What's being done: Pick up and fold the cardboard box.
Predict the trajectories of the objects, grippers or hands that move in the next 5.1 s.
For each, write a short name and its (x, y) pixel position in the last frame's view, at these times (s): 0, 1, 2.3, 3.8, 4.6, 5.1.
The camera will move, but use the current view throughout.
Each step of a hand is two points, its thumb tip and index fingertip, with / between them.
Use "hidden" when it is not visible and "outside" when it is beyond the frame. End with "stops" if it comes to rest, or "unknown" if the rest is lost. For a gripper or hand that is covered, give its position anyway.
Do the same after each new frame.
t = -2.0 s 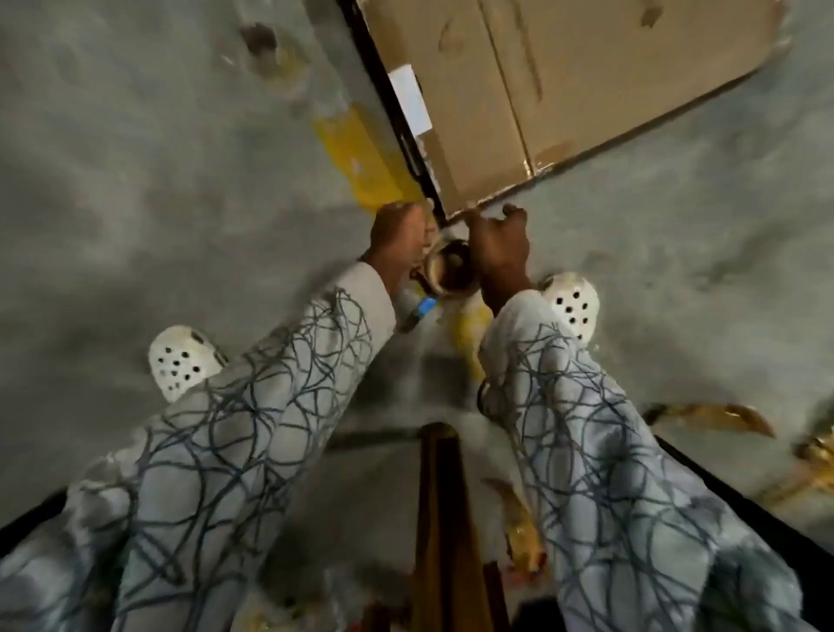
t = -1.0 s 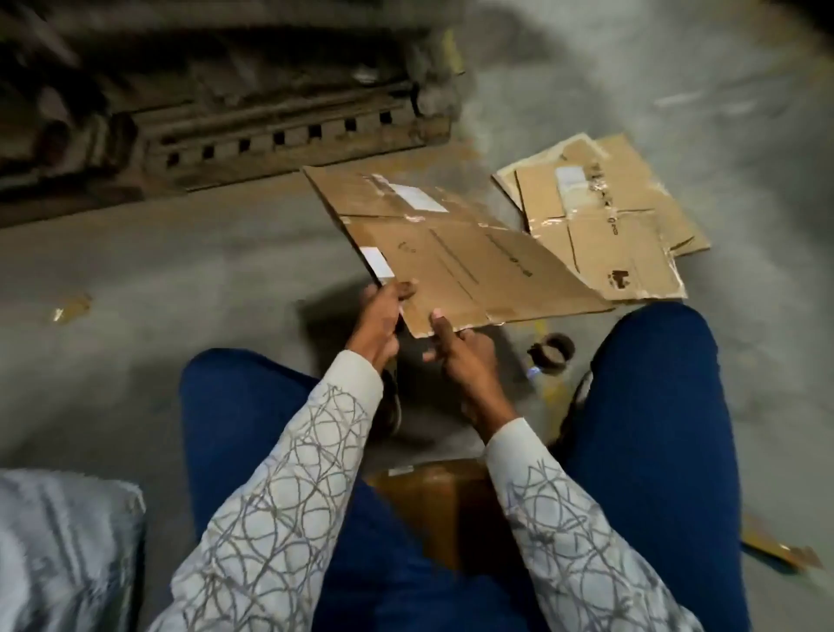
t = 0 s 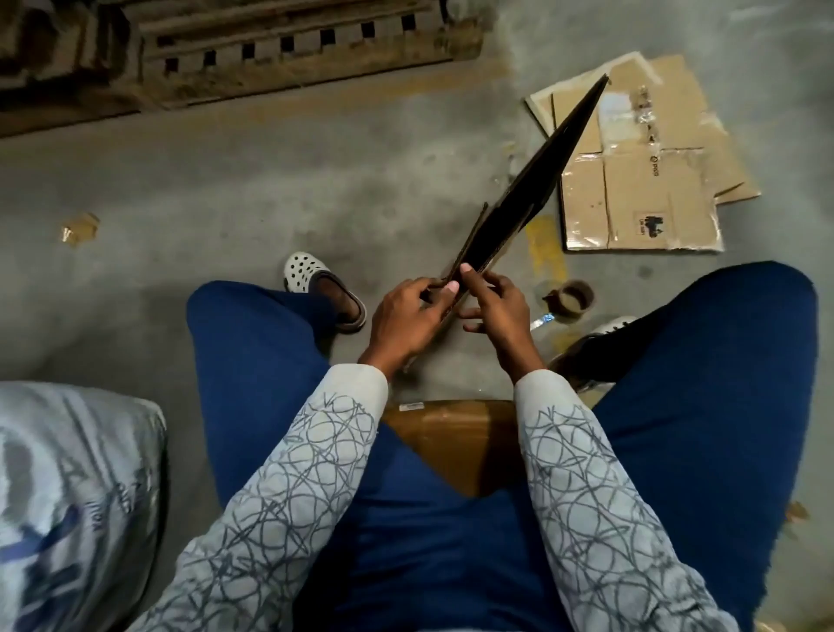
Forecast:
brown Lenovo cardboard box: (524, 202) (453, 232) (444, 249) (451, 257) (467, 259) (450, 268)
left hand: (457, 284)/(445, 282) (351, 252)/(341, 259) (339, 248)/(333, 253) (375, 247)/(368, 247) (458, 295)/(418, 248) (343, 267)/(329, 229)
right hand: (462, 268)/(477, 274) (468, 322)/(475, 318) (462, 266)/(462, 242) (433, 279)/(450, 243) (470, 290)/(470, 266) (446, 286)/(467, 264)

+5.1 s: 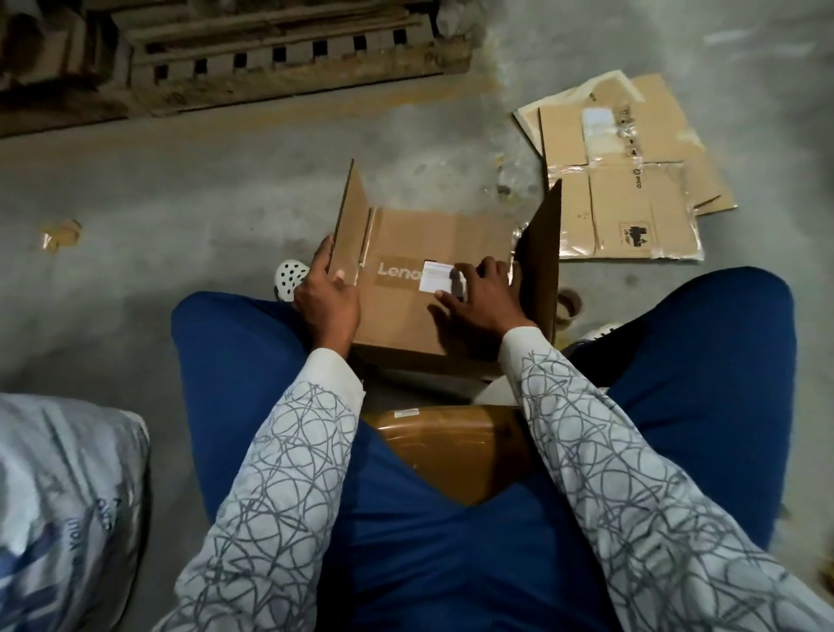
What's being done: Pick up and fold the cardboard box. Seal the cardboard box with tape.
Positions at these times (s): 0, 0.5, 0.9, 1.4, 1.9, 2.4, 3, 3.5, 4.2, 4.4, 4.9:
brown Lenovo cardboard box: (443, 276) (447, 298) (452, 295) (468, 285) (469, 258) (471, 250) (461, 267) (466, 270) (459, 263) (457, 270) (458, 255)
roll of brown packing tape: (567, 306) (567, 306) (567, 306) (567, 306) (567, 306) (567, 306) (567, 306) (567, 306) (567, 306) (567, 306) (572, 250)
left hand: (338, 275)/(323, 237) (342, 277)/(332, 255) (365, 298)/(336, 261) (376, 304)/(370, 256) (356, 289)/(343, 263) (403, 273)/(392, 260) (441, 351)/(449, 324) (454, 299)/(436, 240) (453, 267)/(430, 232) (498, 288)/(482, 249) (519, 291)/(508, 249)
right hand: (439, 293)/(460, 273) (429, 330)/(456, 348) (440, 350)/(464, 312) (508, 255)/(510, 211) (525, 164)/(558, 142) (491, 187)/(546, 156) (513, 213)/(577, 159) (526, 226)/(530, 243) (551, 246)/(571, 243) (581, 285)/(574, 289) (529, 317)/(530, 328)

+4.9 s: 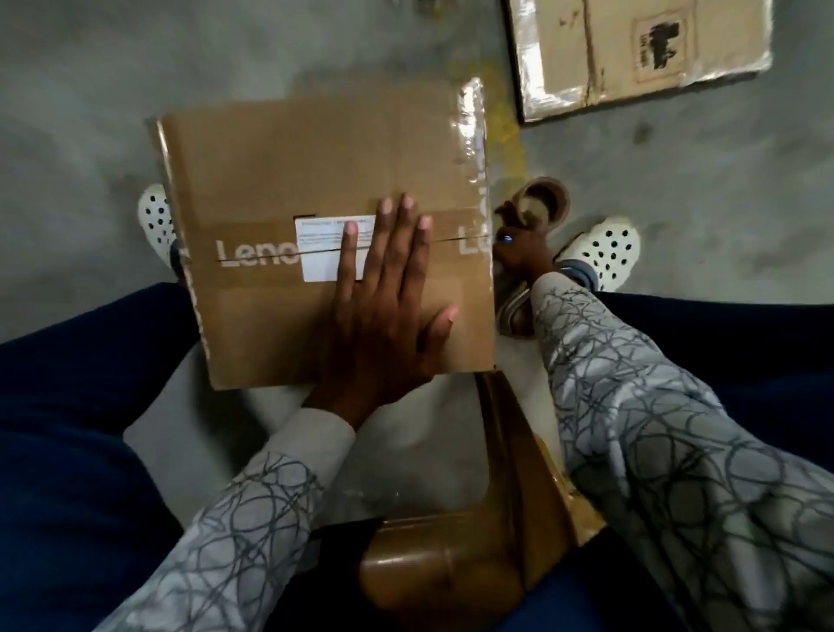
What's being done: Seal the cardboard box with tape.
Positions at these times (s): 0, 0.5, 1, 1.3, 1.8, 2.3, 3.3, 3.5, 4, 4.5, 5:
brown Lenovo cardboard box: (332, 241) (337, 255) (327, 295) stops
left hand: (449, 300)/(417, 220) (449, 312)/(421, 230) (283, 419)/(261, 335) (280, 522)/(257, 409) (280, 425)/(281, 405) (262, 417)/(263, 412) (106, 308)/(128, 319) (161, 268)/(182, 270) (175, 257)/(192, 276) (163, 263)/(174, 278) (142, 266)/(161, 277)
right hand: (491, 244)/(496, 248) (565, 198)/(600, 177) (320, 484)/(358, 411) (281, 543)/(325, 462) (314, 510)/(354, 437) (277, 525)/(309, 442) (422, 363)/(411, 288) (454, 296)/(442, 231) (394, 308)/(423, 221) (344, 325)/(368, 232) (312, 329)/(333, 239)

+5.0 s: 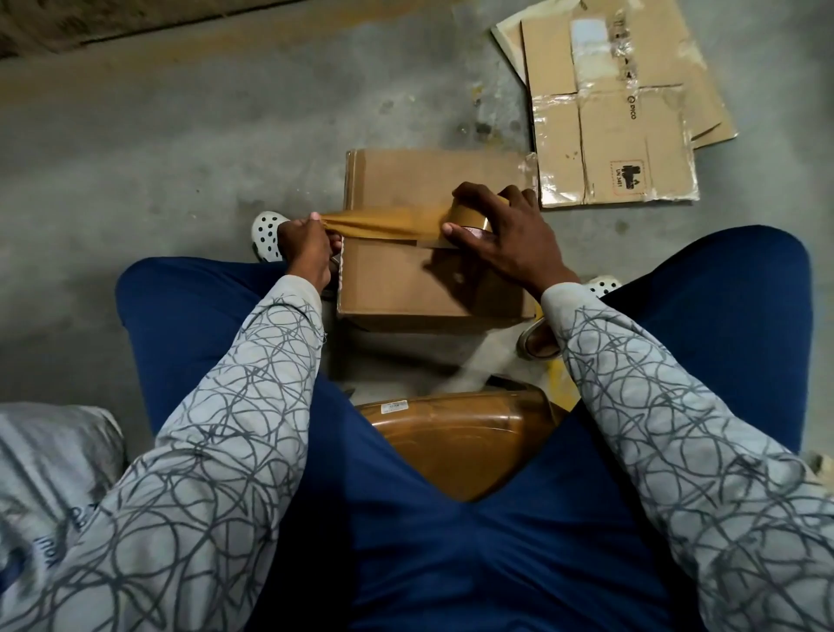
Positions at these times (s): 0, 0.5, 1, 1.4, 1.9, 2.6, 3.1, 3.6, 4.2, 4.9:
brown Lenovo cardboard box: (438, 237) (438, 237) (438, 237) (438, 237) (438, 238) (437, 233) (435, 233) (435, 235) (422, 224) (422, 224)
roll of brown packing tape: (467, 219) (466, 219) (464, 218) (504, 211) (593, 224) (556, 259) (612, 243) (609, 243) (584, 254) (554, 287)
left hand: (310, 218)/(321, 226) (329, 236)/(312, 236) (373, 217)/(342, 192) (388, 229)/(344, 202) (389, 229)/(345, 202) (389, 231)/(345, 202) (382, 233)/(343, 199) (375, 229)/(341, 202) (580, 322)/(552, 267) (574, 314)/(540, 308)
right hand: (449, 226)/(463, 189) (449, 223)/(462, 190) (445, 227)/(457, 190) (486, 227)/(484, 208) (569, 198)/(588, 200) (535, 274)/(549, 219) (582, 224)/(573, 216) (566, 224)/(580, 221) (553, 232)/(558, 229) (533, 262)/(536, 258)

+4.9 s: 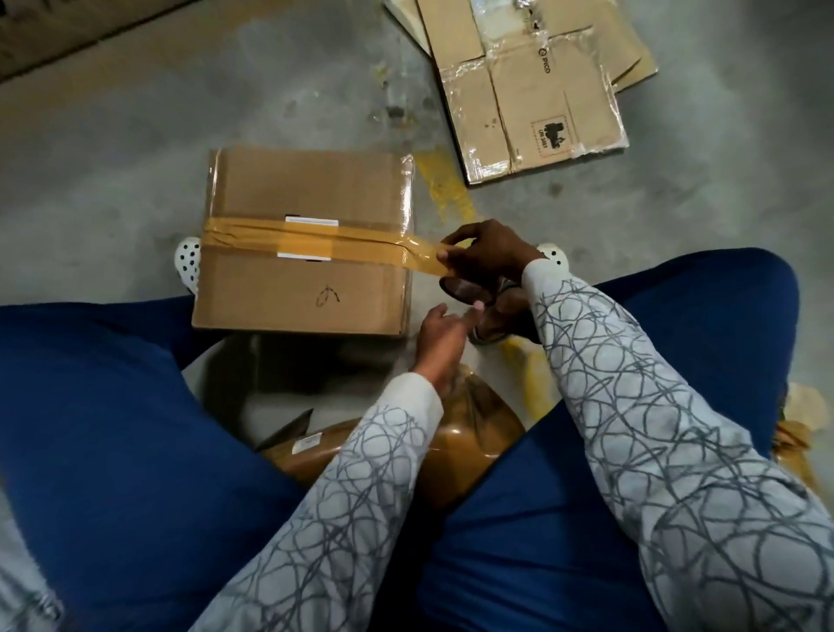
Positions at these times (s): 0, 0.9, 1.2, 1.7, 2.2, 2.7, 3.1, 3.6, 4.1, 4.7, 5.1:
brown Lenovo cardboard box: (308, 241) (308, 241) (308, 241) (308, 241) (308, 241) (308, 241) (308, 241) (308, 241) (323, 226) (328, 230) (334, 235)
roll of brown packing tape: (468, 278) (441, 271) (442, 270) (477, 288) (480, 298) (477, 306) (458, 295) (449, 342) (313, 356) (326, 366) (302, 342)
small blue-handled cutter blade: hidden (463, 263) (463, 260) (454, 178) (444, 233) (424, 232) hidden hidden hidden hidden hidden
left hand: (481, 306)/(455, 303) (456, 280)/(458, 294) (459, 282)/(461, 292) (483, 294)/(487, 300) (454, 277)/(436, 273) (450, 280)/(459, 289) (450, 306)/(462, 308) (436, 299)/(433, 310) (279, 321)/(273, 330) (307, 324)/(301, 326) (308, 334)/(299, 327)
right hand: (439, 256)/(445, 250) (459, 271)/(462, 268) (466, 265)/(474, 265) (456, 176)/(457, 183) (450, 219)/(456, 217) (427, 231)/(430, 230) (425, 247)/(439, 249) (470, 250)/(455, 225) (371, 293)/(389, 269) (410, 266)/(424, 243) (408, 337)/(373, 315)

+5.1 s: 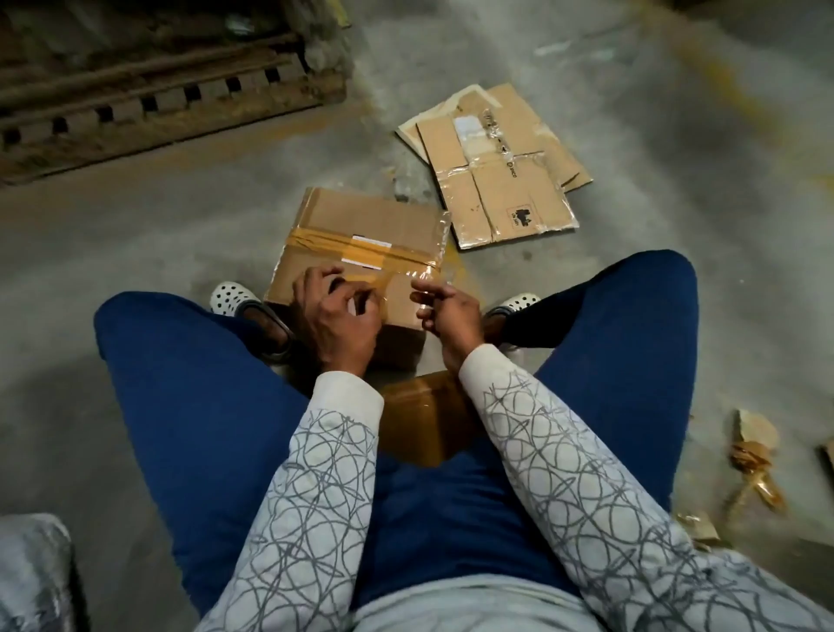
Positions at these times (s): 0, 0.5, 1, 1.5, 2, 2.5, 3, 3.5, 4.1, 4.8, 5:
brown Lenovo cardboard box: (365, 258) (365, 258) (365, 258) (365, 258) (365, 258) (365, 258) (365, 258) (361, 265) (362, 260) (374, 243) (372, 239)
roll of brown packing tape: (365, 300) (416, 295) (444, 263) (448, 263) (449, 269) (451, 267) (445, 265) (451, 284) (443, 322) (461, 300) (456, 315)
small blue-handled cutter blade: hidden (453, 286) (472, 273) (479, 271) (483, 271) (485, 268) (473, 270) (482, 280) hidden hidden hidden
left hand: (370, 293)/(364, 288) (415, 260)/(404, 264) (448, 241)/(442, 232) (461, 216)/(452, 210) (467, 205)/(454, 202) (458, 212)/(437, 211) (449, 218)/(457, 215) (445, 214)/(451, 214) (410, 311)/(429, 249) (427, 303)/(424, 269) (430, 294)/(425, 261)
right hand: (436, 309)/(412, 290) (418, 286)/(416, 299) (435, 260)/(434, 276) (451, 255)/(444, 270) (460, 262)/(455, 275) (462, 257)/(456, 272) (460, 254)/(445, 273) (460, 265)/(452, 295) (460, 291)/(446, 325) (470, 276)/(461, 308) (469, 290)/(459, 322)

